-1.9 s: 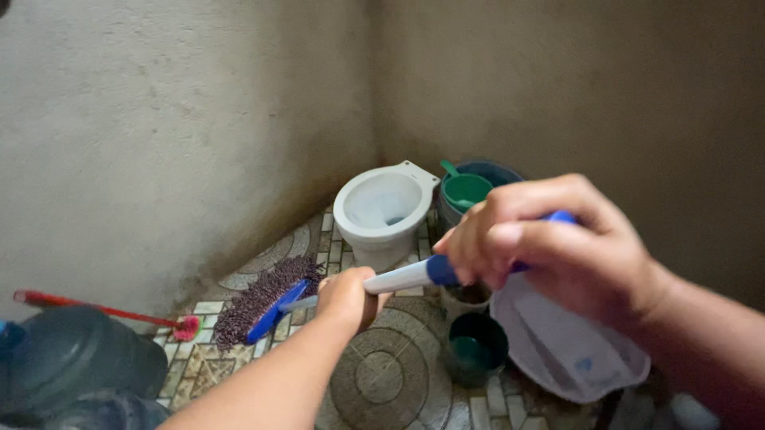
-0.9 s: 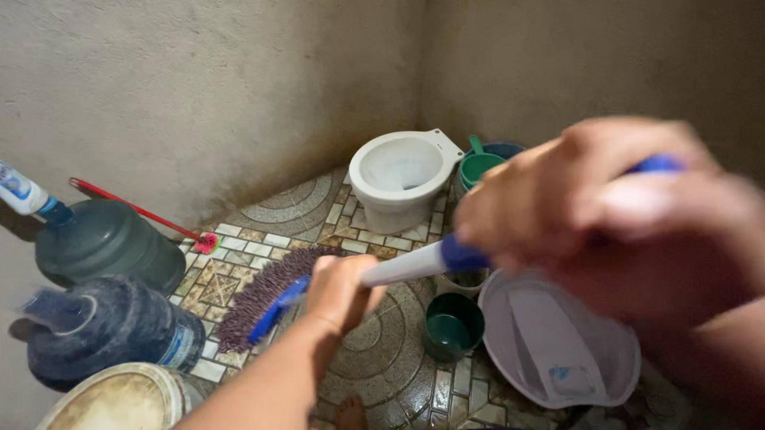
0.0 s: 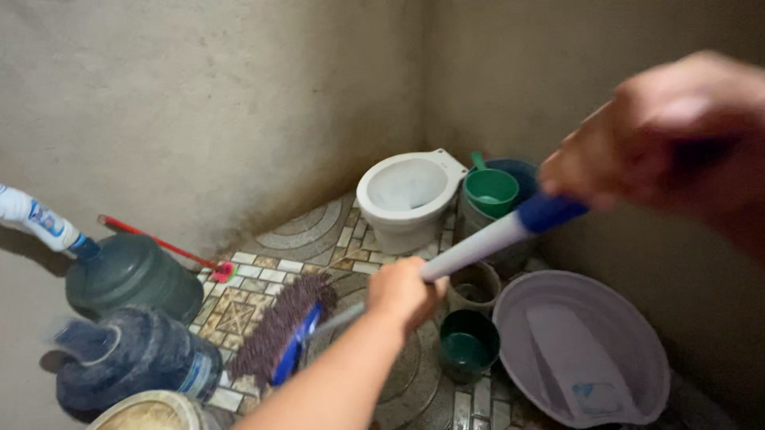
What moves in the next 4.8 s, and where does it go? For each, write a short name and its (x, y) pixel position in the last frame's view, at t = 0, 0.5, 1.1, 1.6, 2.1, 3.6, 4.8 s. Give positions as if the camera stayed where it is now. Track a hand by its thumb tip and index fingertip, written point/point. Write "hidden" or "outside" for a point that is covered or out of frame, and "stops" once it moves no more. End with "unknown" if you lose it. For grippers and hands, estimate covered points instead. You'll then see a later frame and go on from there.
purple mop with blue and white handle: (438, 268) (441, 313) (439, 323) (532, 299) (433, 235) (473, 278) (366, 279)
left hand: (443, 280)/(432, 280) (425, 320)/(423, 323) (420, 322)/(419, 330) (516, 310)/(515, 303) (434, 259)/(437, 259) (472, 299)/(471, 303) (379, 294)/(377, 294)
right hand: (675, 117)/(669, 177) outside/(750, 242) (716, 307)/(695, 349) outside (631, 167)/(617, 210) outside (448, 298)/(444, 341)

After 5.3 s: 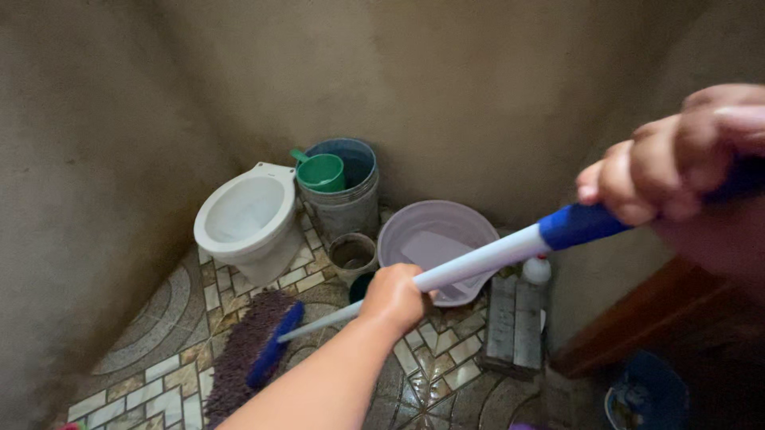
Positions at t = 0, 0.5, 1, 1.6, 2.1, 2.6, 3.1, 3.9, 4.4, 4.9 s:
purple mop with blue and white handle: (428, 279) (315, 300) (205, 291) (370, 278) (341, 299) (232, 296) (332, 273) (257, 298) (217, 301) (319, 272)
left hand: (430, 295)/(425, 292) (333, 317)/(333, 314) (243, 306)/(217, 279) (392, 290)/(380, 288) (354, 310)/(354, 308) (257, 311)/(246, 296) (359, 285)/(346, 284) (285, 308)/(282, 309) (247, 311)/(244, 307) (352, 276)/(341, 280)
right hand: (715, 125)/(706, 187) (508, 223)/(490, 269) (228, 277)/(241, 295) (515, 204)/(517, 244) (472, 262)/(467, 286) (260, 289)/(271, 301) (430, 178)/(438, 224) (310, 267)/(328, 288) (235, 286)/(258, 303) (425, 120)/(448, 174)

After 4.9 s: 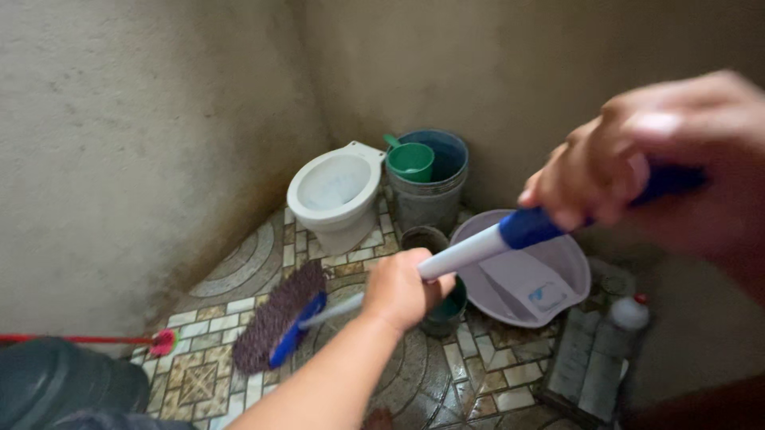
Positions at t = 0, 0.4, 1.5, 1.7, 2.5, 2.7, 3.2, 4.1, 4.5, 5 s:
purple mop with blue and white handle: (433, 266) (425, 237) (259, 256) (283, 226) (383, 219) (347, 223) (298, 221) (404, 202) (326, 215) (303, 205)
left hand: (448, 275)/(435, 276) (438, 243)/(431, 242) (285, 272)/(281, 267) (309, 241)/(304, 243) (390, 234)/(381, 247) (363, 239)/(353, 251) (319, 247)/(311, 246) (414, 230)/(409, 236) (343, 240)/(340, 246) (323, 231)/(317, 231)
right hand: (635, 133)/(638, 195) (750, 23)/(730, 79) (263, 264)/(276, 275) (318, 192)/(329, 214) (500, 114)/(504, 163) (432, 141)/(440, 180) (331, 160)/(347, 190) (551, 49)/(546, 114) (388, 142)/(396, 173) (330, 146)/(346, 172)

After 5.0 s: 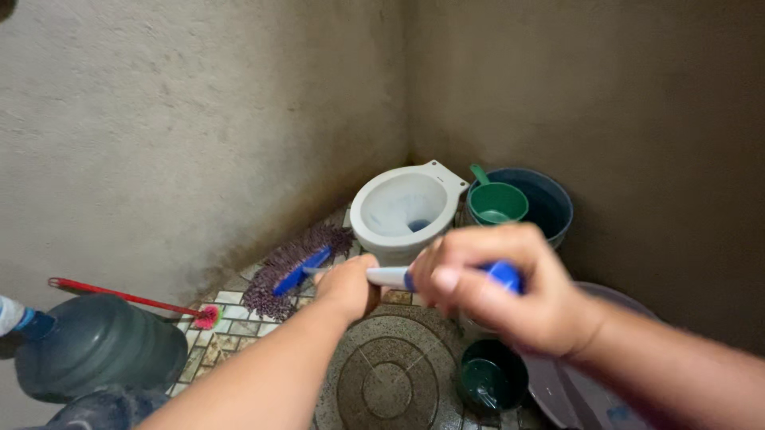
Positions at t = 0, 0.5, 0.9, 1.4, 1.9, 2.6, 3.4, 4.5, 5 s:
purple mop with blue and white handle: (378, 276) (517, 332) (471, 327) (360, 270) (429, 288) (454, 307) (393, 297) (367, 286) (440, 296)
left hand: (386, 284)/(379, 280) (508, 316)/(486, 319) (458, 305)/(443, 313) (369, 278)/(360, 274) (438, 282)/(430, 277) (448, 292)/(436, 302) (399, 302)/(392, 303) (384, 300)/(372, 294) (463, 308)/(437, 306)
right hand: (446, 276)/(456, 306) outside outside (429, 268)/(438, 290) (613, 210)/(609, 268) outside/(750, 282) (513, 304)/(520, 338) (438, 295)/(447, 317) (633, 251)/(625, 299)

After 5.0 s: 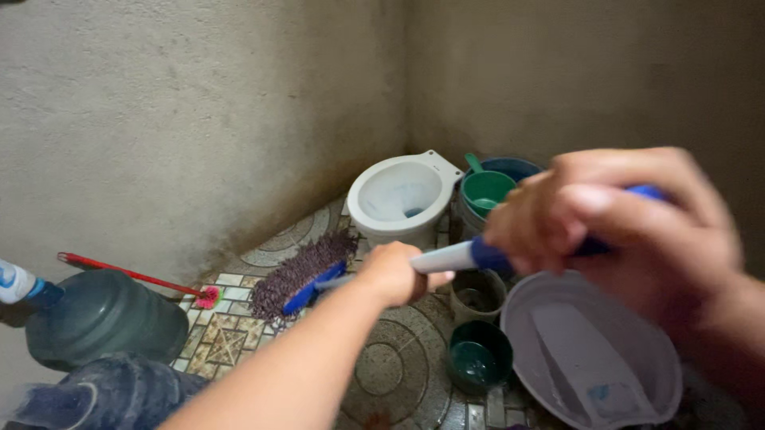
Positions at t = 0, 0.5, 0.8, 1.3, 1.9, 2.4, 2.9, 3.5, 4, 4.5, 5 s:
purple mop with blue and white handle: (423, 262) (444, 264) (370, 264) (356, 249) (493, 290) (400, 270) (351, 261) (487, 275) (413, 264) (345, 229) (433, 237)
left hand: (450, 280)/(426, 278) (450, 279)/(444, 281) (381, 269)/(381, 270) (373, 266)/(363, 259) (490, 291)/(477, 287) (408, 282)/(399, 282) (362, 277)/(358, 268) (483, 275)/(470, 282) (424, 263)/(414, 274) (363, 248)/(355, 243) (447, 247)/(437, 252)
right hand: (588, 203)/(583, 253) (729, 234)/(670, 286) (453, 287)/(455, 307) (398, 238)/(407, 267) outside (594, 282)/(557, 303) (398, 284)/(414, 294) outside (612, 264)/(620, 294) (392, 214)/(400, 233) (639, 56)/(623, 138)

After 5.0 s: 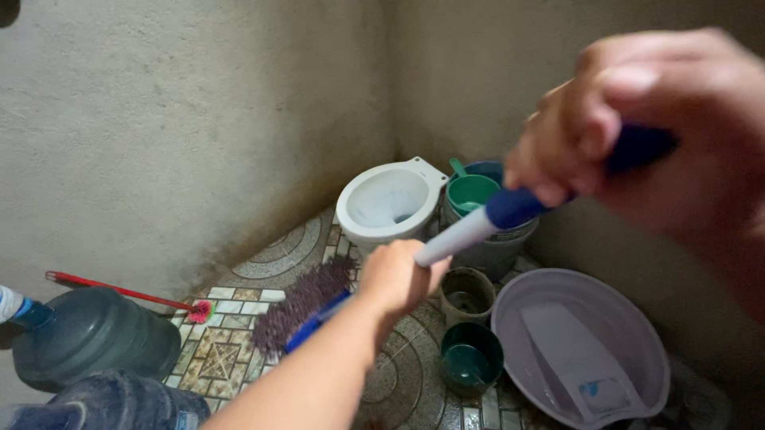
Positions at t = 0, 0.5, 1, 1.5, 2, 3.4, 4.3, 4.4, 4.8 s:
purple mop with blue and white handle: (430, 252) (405, 258) (330, 244) (385, 253) (398, 255) (400, 248) (330, 236) (330, 247) (375, 269)
left hand: (445, 260)/(436, 266) (417, 263)/(409, 270) (352, 258)/(347, 257) (401, 260)/(395, 268) (400, 260)/(403, 266) (415, 252)/(411, 257) (352, 250)/(348, 249) (354, 259)/(348, 258) (390, 273)/(382, 277)
right hand: (607, 87)/(600, 158) (568, 145)/(579, 188) (365, 212)/(380, 234) (493, 177)/(502, 215) (526, 160)/(544, 196) (615, 56)/(616, 83) (372, 189)/(391, 214) (370, 210)/(389, 241) (475, 203)/(494, 253)

